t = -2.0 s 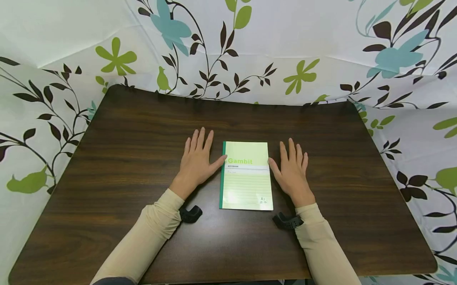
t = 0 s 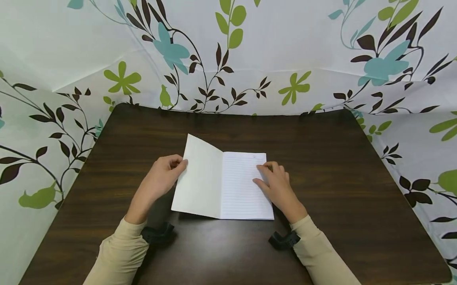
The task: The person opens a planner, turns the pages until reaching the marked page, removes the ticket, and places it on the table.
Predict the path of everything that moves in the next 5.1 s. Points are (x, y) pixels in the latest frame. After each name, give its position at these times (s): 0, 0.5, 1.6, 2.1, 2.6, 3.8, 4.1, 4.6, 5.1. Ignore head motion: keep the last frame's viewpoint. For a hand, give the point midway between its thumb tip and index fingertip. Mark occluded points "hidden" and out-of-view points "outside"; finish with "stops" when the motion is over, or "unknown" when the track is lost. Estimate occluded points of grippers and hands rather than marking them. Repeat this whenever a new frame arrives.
left hand: (184, 167) (176, 177) stops
right hand: (254, 174) (256, 172) (255, 175) (262, 167) (258, 165) (218, 195) (209, 200) (199, 211) (223, 190)

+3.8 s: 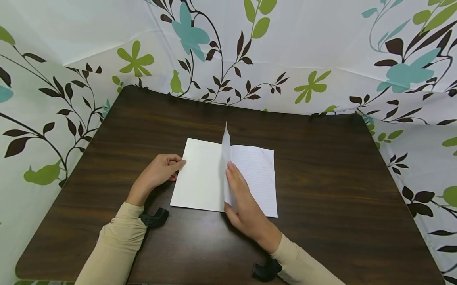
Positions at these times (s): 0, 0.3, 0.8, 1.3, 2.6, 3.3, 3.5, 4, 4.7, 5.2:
right hand: (226, 188) (215, 192) (204, 202) (230, 184) (269, 161) (265, 156) (265, 157) (257, 167) (227, 201) (222, 196)

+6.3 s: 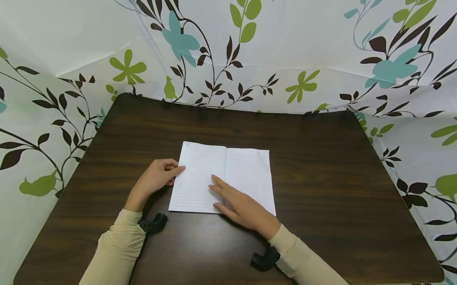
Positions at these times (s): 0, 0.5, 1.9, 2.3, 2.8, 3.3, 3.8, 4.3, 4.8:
right hand: (211, 197) (256, 168) (261, 171) (265, 159) (262, 157) (245, 168) (236, 187) (219, 210) (216, 200)

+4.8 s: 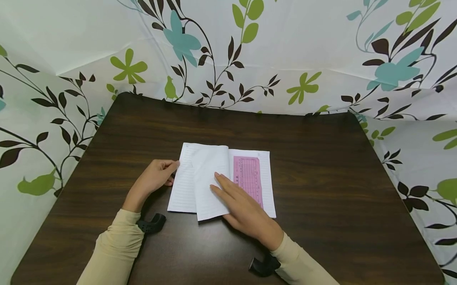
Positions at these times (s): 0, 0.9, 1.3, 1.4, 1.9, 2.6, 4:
pink paper ticket: (248, 180) (248, 180) (248, 180) (248, 180) (248, 180) (251, 186) (299, 184)
right hand: (216, 202) (198, 217) (223, 192) (239, 181) (258, 176) (256, 179) (304, 167)

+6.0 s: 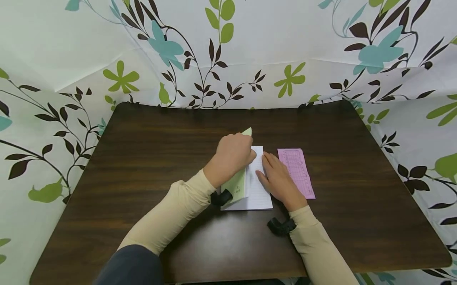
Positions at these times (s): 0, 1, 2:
left hand: (244, 152) (267, 171) (234, 166)
right hand: (259, 164) (276, 151) (255, 167)

